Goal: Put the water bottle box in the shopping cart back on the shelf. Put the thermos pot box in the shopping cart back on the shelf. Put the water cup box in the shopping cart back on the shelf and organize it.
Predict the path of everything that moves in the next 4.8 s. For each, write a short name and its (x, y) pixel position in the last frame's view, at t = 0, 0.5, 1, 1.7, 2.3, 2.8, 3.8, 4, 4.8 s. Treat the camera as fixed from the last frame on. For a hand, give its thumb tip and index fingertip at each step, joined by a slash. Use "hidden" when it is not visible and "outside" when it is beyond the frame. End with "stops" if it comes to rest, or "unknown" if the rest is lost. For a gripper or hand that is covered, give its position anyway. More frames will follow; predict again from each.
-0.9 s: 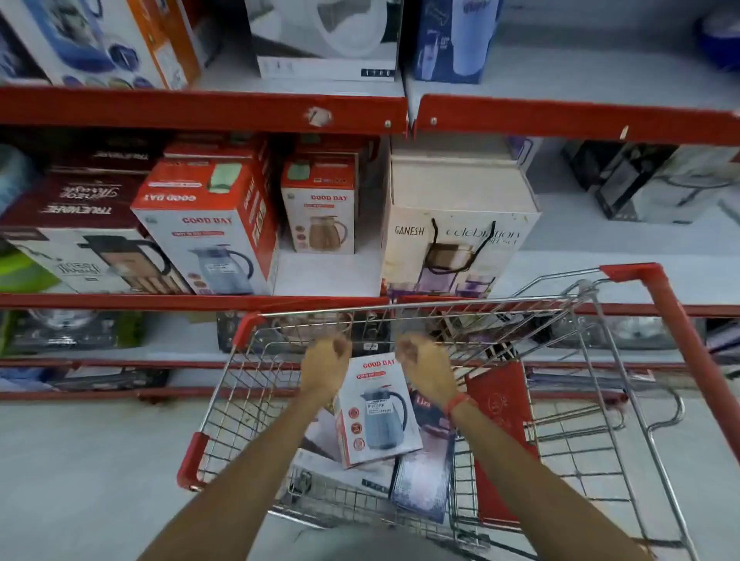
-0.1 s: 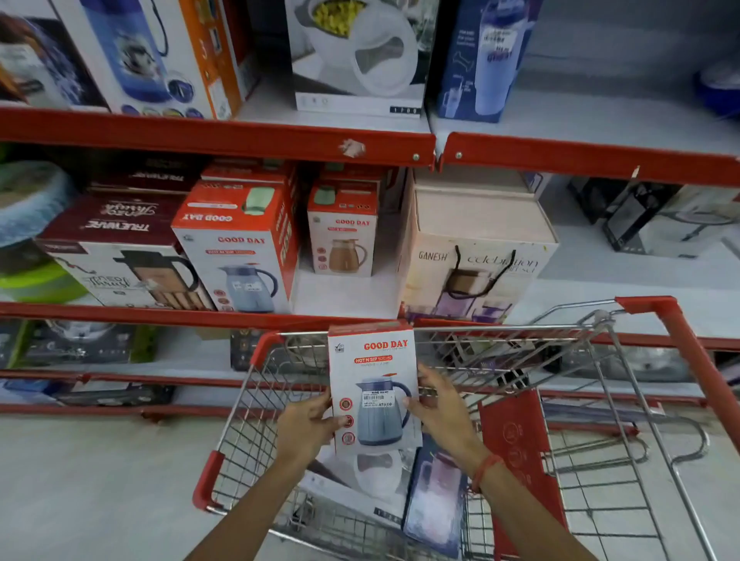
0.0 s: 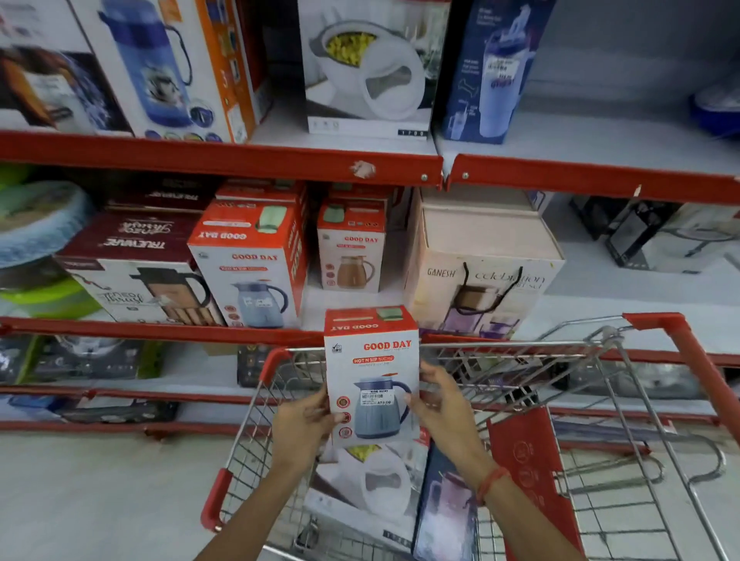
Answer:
red and white Good Day jug box: (372, 377) (346, 270) stops
white and red Rishabh casserole box: (368, 484) (368, 484) (368, 484) (369, 444) (350, 431) (363, 272) (380, 66) (379, 64) hidden
blue Liza box with pink tumbler picture: (447, 509) (447, 509) (447, 509) (447, 509) (447, 509) (447, 509) hidden hidden (457, 491)
left hand: (342, 421)/(335, 384) (315, 308)/(311, 289) (322, 322)/(316, 303) (336, 452)/(333, 445) (308, 446)/(304, 442) (274, 305)/(269, 285) (318, 103)/(291, 56) (313, 110)/(287, 68) (434, 441)/(439, 444)
right hand: (404, 395)/(412, 365) (364, 300)/(381, 285) (360, 314)/(377, 300) (407, 461)/(407, 471) (397, 438)/(413, 433) (436, 294)/(463, 272) (426, 73)/(461, 50) (431, 75)/(468, 42) (475, 481)/(484, 503)

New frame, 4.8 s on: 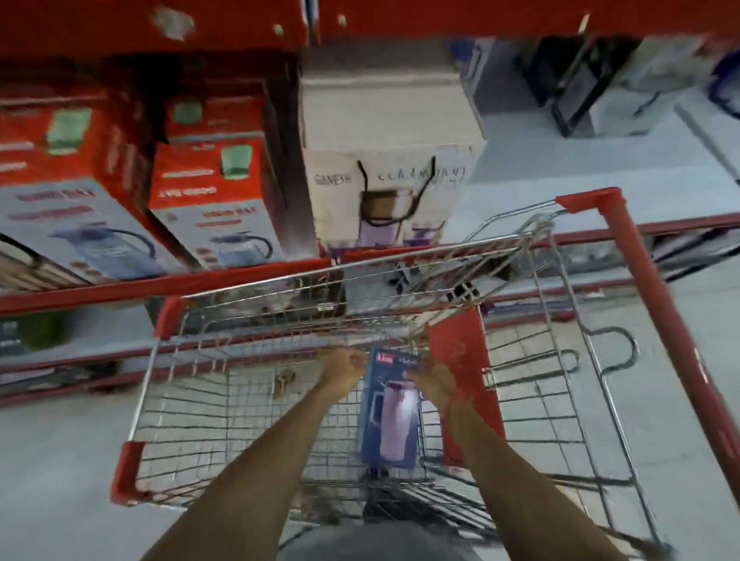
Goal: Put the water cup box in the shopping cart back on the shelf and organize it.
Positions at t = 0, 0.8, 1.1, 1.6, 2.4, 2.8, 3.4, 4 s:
blue Liza box with pink tumbler picture: (391, 408) (385, 382) (372, 341) outside outside outside stops
left hand: (364, 367)/(371, 368) (365, 374)/(373, 372) (346, 345)/(340, 311) outside outside outside outside outside
right hand: (414, 389)/(423, 407) (403, 377)/(399, 371) (406, 352)/(399, 318) outside outside outside outside outside

